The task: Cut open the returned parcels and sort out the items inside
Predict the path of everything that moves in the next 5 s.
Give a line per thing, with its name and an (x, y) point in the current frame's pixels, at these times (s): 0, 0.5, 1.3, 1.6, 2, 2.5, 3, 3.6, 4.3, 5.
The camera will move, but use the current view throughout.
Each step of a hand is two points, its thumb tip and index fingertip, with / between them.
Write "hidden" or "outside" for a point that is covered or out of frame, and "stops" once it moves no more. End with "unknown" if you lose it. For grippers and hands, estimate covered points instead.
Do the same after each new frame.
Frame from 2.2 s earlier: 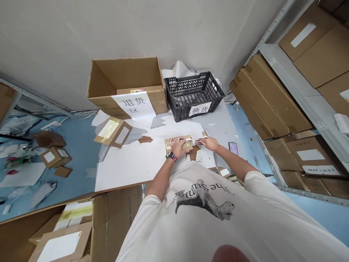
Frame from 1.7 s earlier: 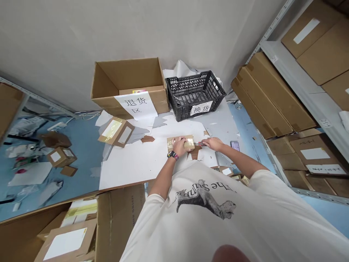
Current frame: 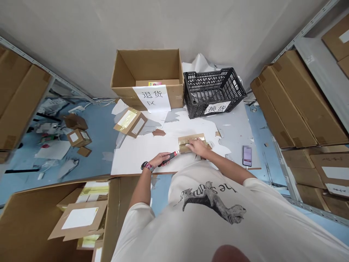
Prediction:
red and black utility knife: (170, 156) (163, 157) (170, 147) (172, 147) (169, 146) (157, 147) (155, 153) stops
small taped cardboard parcel: (192, 143) (192, 143) (192, 143) (193, 142) (193, 141) (192, 143) (192, 143) (194, 140) (200, 139) (199, 143)
left hand: (171, 156)/(172, 153) (165, 159)/(164, 154) (169, 152)/(171, 144) (171, 150)/(174, 143) (168, 149)/(169, 142) (157, 152)/(154, 147) (186, 145)/(181, 137) (183, 133)/(181, 136) (186, 137)/(186, 138) (186, 142)/(186, 142)
right hand: (188, 145)/(187, 145) (188, 143)/(185, 134) (188, 140)/(184, 135) (189, 138)/(185, 135) (189, 139)/(185, 135) (190, 143)/(189, 135) (200, 145)/(204, 136) (196, 148)/(194, 140) (209, 141)/(208, 142) (210, 143)/(208, 144)

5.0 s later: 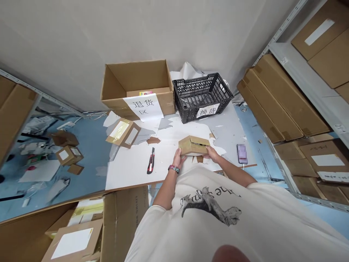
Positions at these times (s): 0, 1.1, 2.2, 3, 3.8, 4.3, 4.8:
small taped cardboard parcel: (194, 146) (186, 150) (188, 151) (189, 151) (188, 149) (187, 150) (190, 148)
left hand: (181, 147)/(182, 147) (177, 155)/(179, 154) (177, 155)/(178, 156) (184, 155)/(184, 150) unknown
right hand: (205, 146)/(204, 147) (193, 151)/(192, 148) (200, 150)/(197, 150) (196, 151)/(194, 151) (192, 154)/(191, 147) (193, 154)/(189, 148) (196, 151)/(195, 143)

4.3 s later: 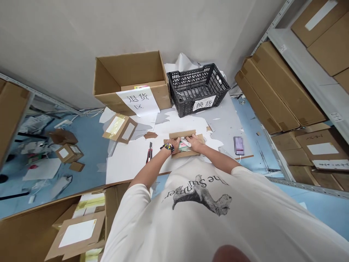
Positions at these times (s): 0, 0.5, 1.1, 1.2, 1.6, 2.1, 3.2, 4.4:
small taped cardboard parcel: (184, 143) (187, 141) (183, 132) (182, 134) (175, 133) (171, 132) stops
green product box: (184, 144) (186, 141) (169, 136) (162, 138) (157, 135) (189, 142) (189, 149) (187, 147)
left hand: (182, 151)/(182, 141) (182, 145)/(183, 136) (161, 138)/(157, 132) (154, 142)/(151, 136) (153, 145)/(156, 138) (189, 152)/(182, 143) (188, 152)/(189, 148) (182, 148)/(186, 140)
right hand: (190, 147)/(186, 142) (193, 145)/(192, 137) (190, 136)/(190, 132) (190, 137)/(189, 135) (187, 135)/(186, 128) (186, 151)/(187, 135) (192, 146)/(188, 140) (188, 150)/(187, 153)

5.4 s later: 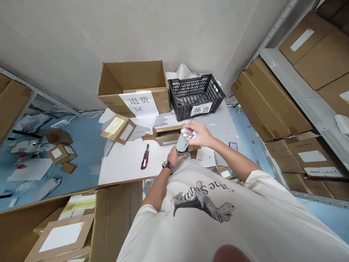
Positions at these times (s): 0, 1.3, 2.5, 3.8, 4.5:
green product box: (182, 151) hidden hidden (199, 150) (193, 146)
pale blue bottle: (184, 140) (184, 136) (186, 136) (194, 145) (223, 143)
left hand: (186, 155)/(180, 146) (175, 144)/(182, 138) (189, 150)/(177, 139) (191, 159)/(193, 143) (210, 148)/(211, 142)
right hand: (187, 139)/(182, 131) (184, 131)/(183, 127) (192, 129)/(194, 116) (197, 140)/(199, 134) (231, 140)/(235, 135)

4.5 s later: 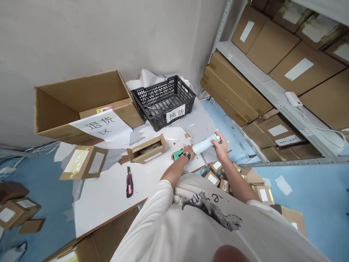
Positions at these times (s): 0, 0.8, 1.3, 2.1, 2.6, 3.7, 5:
green product box: (179, 154) (174, 160) (175, 159) (174, 158) (175, 159) (156, 111) (151, 102)
pale blue bottle: (206, 144) (177, 145) (175, 159) hidden hidden hidden hidden
left hand: (195, 150)/(195, 144) (175, 162)/(171, 156) (179, 163)/(172, 153) (177, 162)/(168, 156) (178, 163)/(173, 158) (159, 121)/(157, 113) (133, 159)/(135, 156)
right hand: (212, 140)/(214, 132) (180, 144)/(182, 131) (179, 160)/(168, 153) (175, 156)/(173, 151) (180, 163)/(179, 156) (174, 113)/(170, 109) unknown

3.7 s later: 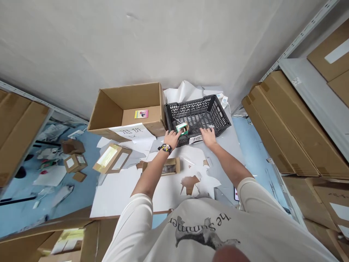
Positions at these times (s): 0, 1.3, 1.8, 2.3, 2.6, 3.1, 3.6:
small taped cardboard parcel: (165, 167) (165, 168) (207, 192) outside outside hidden hidden
green product box: (183, 129) (181, 118) stops
left hand: (181, 141)/(183, 132) (146, 173)/(150, 168) unknown

